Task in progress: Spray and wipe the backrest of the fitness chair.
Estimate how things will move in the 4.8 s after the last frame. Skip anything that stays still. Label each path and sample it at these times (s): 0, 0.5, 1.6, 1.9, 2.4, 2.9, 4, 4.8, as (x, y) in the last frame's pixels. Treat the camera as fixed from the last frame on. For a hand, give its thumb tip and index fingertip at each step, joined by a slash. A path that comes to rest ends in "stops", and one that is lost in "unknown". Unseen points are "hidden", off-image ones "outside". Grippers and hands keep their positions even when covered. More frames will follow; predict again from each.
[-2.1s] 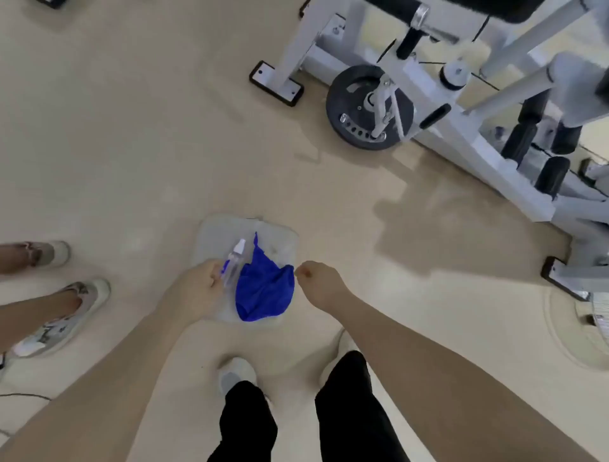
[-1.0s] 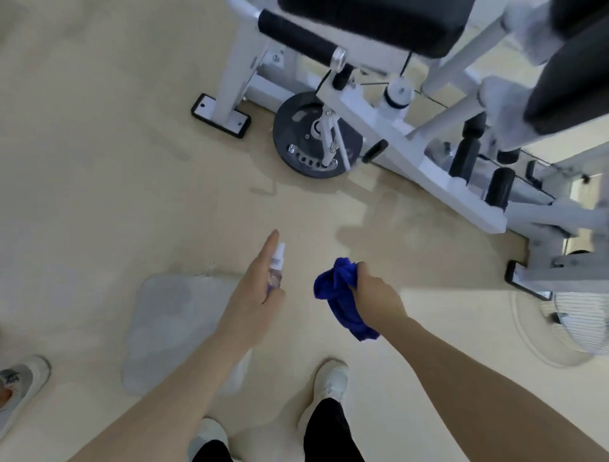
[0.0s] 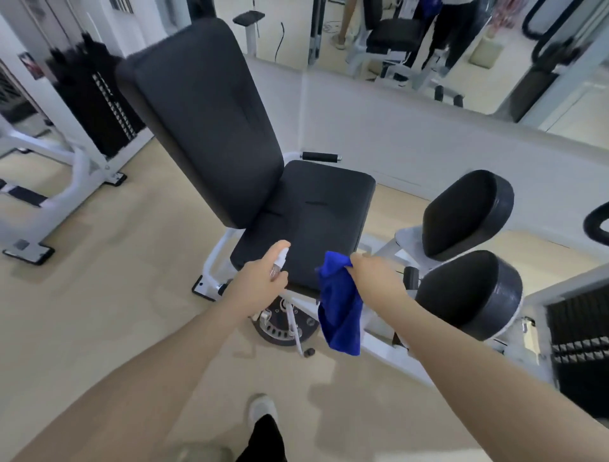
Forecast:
small clear spray bottle with white nozzle: (277, 266) (256, 179) (257, 163) (238, 112) (239, 101) (237, 180) (174, 54) (177, 58)
blue towel: (340, 303) (300, 196) (311, 156) (293, 124) (291, 129) (314, 162) (196, 92) (223, 56)
left hand: (281, 269)/(287, 241) (263, 178)/(263, 155) (262, 160)/(260, 142) (228, 130)/(242, 96) (225, 112)/(243, 86) (226, 199)/(237, 174) (157, 60)/(152, 50) (163, 89)/(155, 70)
right hand: (355, 268)/(356, 272) (327, 175)/(321, 175) (306, 149)/(314, 158) (294, 98)/(292, 106) (286, 105)/(289, 109) (307, 140)/(311, 144) (202, 95)/(188, 68) (232, 47)/(221, 28)

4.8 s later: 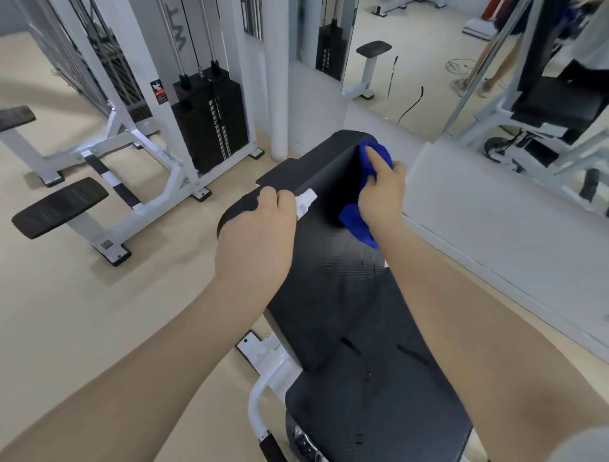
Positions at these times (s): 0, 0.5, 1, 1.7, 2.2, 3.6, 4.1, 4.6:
small clear spray bottle with white nozzle: (302, 205) (298, 208) (296, 209) (204, 275) (201, 291) (265, 286) (291, 278) (333, 265)
blue towel: (362, 195) (367, 154) (363, 162) (267, 226) (272, 242) (322, 230) (335, 231) (349, 228)
left hand: (272, 244)/(270, 228) (266, 240)/(266, 219) (271, 235)/(266, 213) (222, 267)/(222, 250) (218, 288)/(212, 272) (272, 278)/(241, 237) (290, 275)/(278, 237) (327, 277)/(325, 239)
right hand: (375, 176)/(367, 146) (378, 138)/(348, 121) (369, 137)/(342, 124) (280, 236)/(247, 217) (266, 272)/(237, 270) (331, 230)/(303, 201) (352, 239)/(323, 205) (361, 229)/(339, 197)

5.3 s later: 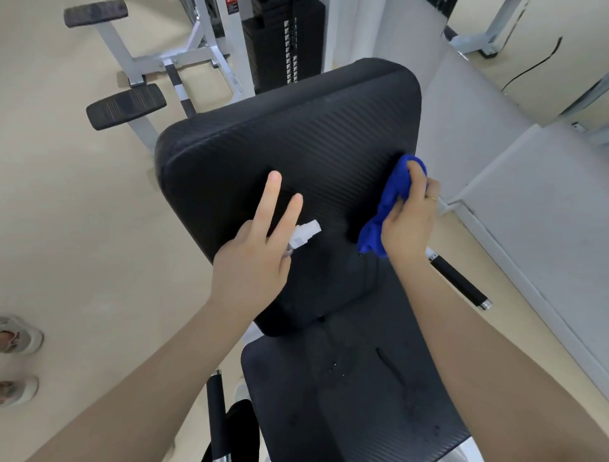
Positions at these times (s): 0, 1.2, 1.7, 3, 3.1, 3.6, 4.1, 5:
small clear spray bottle with white nozzle: (296, 239) (216, 284) (201, 279) (220, 319) (221, 321) (259, 328) (286, 325) (310, 321)
blue towel: (389, 205) (304, 251) (293, 242) (259, 314) (288, 303) (304, 301) (325, 304) (375, 288)
left hand: (280, 243)/(294, 200) (216, 282)/(220, 271) (204, 281)/(208, 265) (222, 323)/(234, 308) (225, 325)/(236, 311) (262, 332)/(269, 322) (288, 328)/(295, 320) (313, 327)/(321, 309)
right hand: (405, 200)/(409, 161) (310, 266)/(304, 218) (294, 262)/(294, 213) (270, 318)/(274, 280) (302, 307)/(309, 267) (313, 307)/(320, 267) (334, 302)/(347, 269) (396, 279)/(403, 254)

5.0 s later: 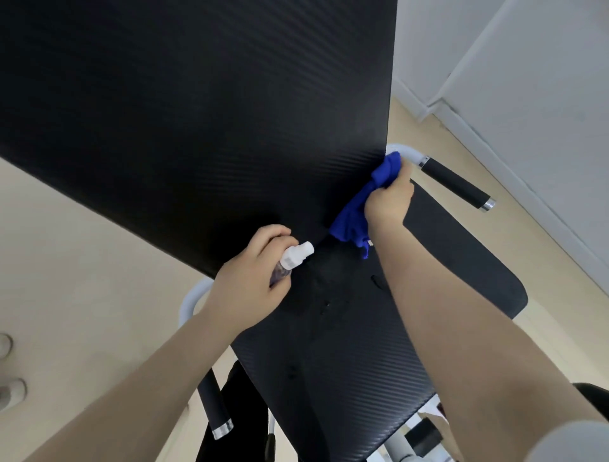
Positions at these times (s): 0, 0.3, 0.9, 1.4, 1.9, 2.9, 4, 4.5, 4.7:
small clear spray bottle with white nozzle: (285, 265) (295, 265) (254, 290) (187, 291) (133, 271) (115, 244) (162, 262) (182, 292) (192, 302)
blue towel: (362, 210) (341, 247) (311, 260) (275, 290) (214, 227) (277, 175) (233, 297) (292, 272) (293, 282)
left hand: (290, 270)/(298, 246) (300, 271)/(306, 247) (259, 291)/(264, 282) (185, 295)/(196, 286) (146, 276)/(155, 251) (136, 238)/(124, 223) (174, 265)/(162, 244) (193, 288)/(193, 271) (198, 299)/(203, 283)
right hand: (387, 193)/(391, 160) (356, 226)/(362, 202) (325, 246)/(349, 225) (290, 279)/(311, 249) (217, 254)/(199, 213) (290, 141)/(317, 107) (261, 285)/(270, 255) (313, 255)/(327, 229) (312, 260)/(323, 240)

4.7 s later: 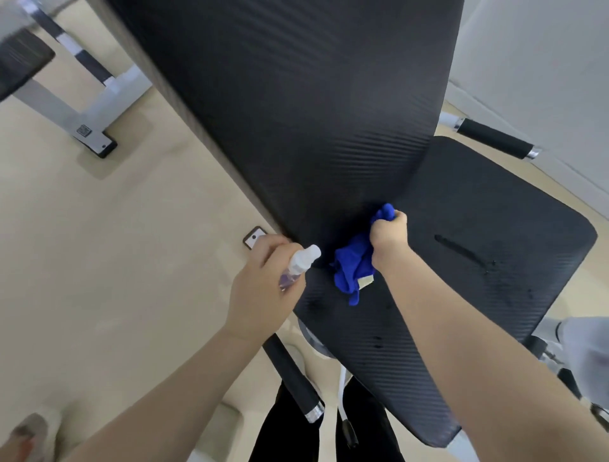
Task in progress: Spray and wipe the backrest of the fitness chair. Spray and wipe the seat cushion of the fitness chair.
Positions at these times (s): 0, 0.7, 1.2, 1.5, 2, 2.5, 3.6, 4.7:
small clear spray bottle with white nozzle: (293, 271) (343, 251) (300, 260) (289, 269) (306, 285) (432, 279) (355, 277) (348, 282)
blue towel: (359, 255) (422, 179) (388, 210) (340, 268) (393, 285) (496, 312) (473, 284) (438, 254)
left hand: (299, 268)/(301, 251) (359, 252)/(352, 226) (312, 260)/(313, 232) (300, 274)/(302, 246) (323, 288)/(323, 235) (435, 285)/(448, 258) (358, 291)/(348, 272) (356, 299)/(342, 274)
right hand: (377, 229)/(382, 209) (437, 150)/(428, 131) (404, 176)/(417, 155) (358, 247)/(370, 225) (407, 264)/(391, 234) (519, 293)/(498, 260) (432, 307)/(423, 273) (431, 264)/(413, 240)

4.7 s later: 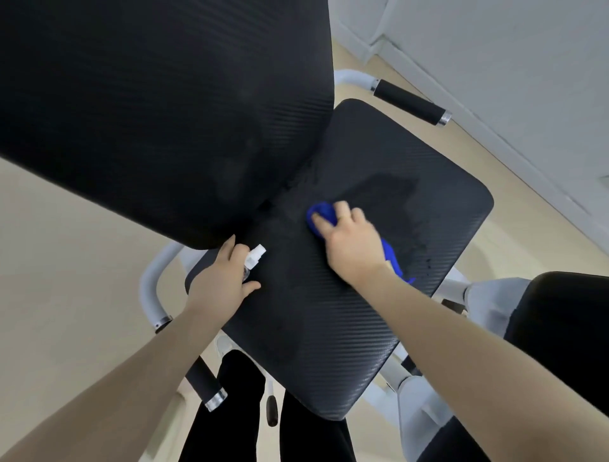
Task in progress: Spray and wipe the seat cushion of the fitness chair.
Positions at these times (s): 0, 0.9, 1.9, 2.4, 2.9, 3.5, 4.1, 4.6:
small clear spray bottle with white nozzle: (249, 263) (298, 215) (296, 208) (311, 217) (358, 235) (386, 215) (323, 241) (262, 259)
blue towel: (343, 229) (366, 139) (399, 177) (413, 215) (421, 245) (455, 218) (454, 217) (338, 280)
left hand: (257, 280)/(243, 254) (306, 232)/(295, 204) (307, 229)/(296, 189) (311, 231)/(305, 197) (362, 239)/(370, 195) (384, 221)/(395, 199) (332, 242)/(331, 220) (267, 268)/(248, 238)
right hand: (335, 240)/(319, 214) (352, 135)/(347, 121) (388, 182)/(375, 161) (407, 235)/(396, 213) (424, 272)/(411, 248) (454, 214)/(444, 191) (454, 213)/(447, 192) (339, 309)/(323, 285)

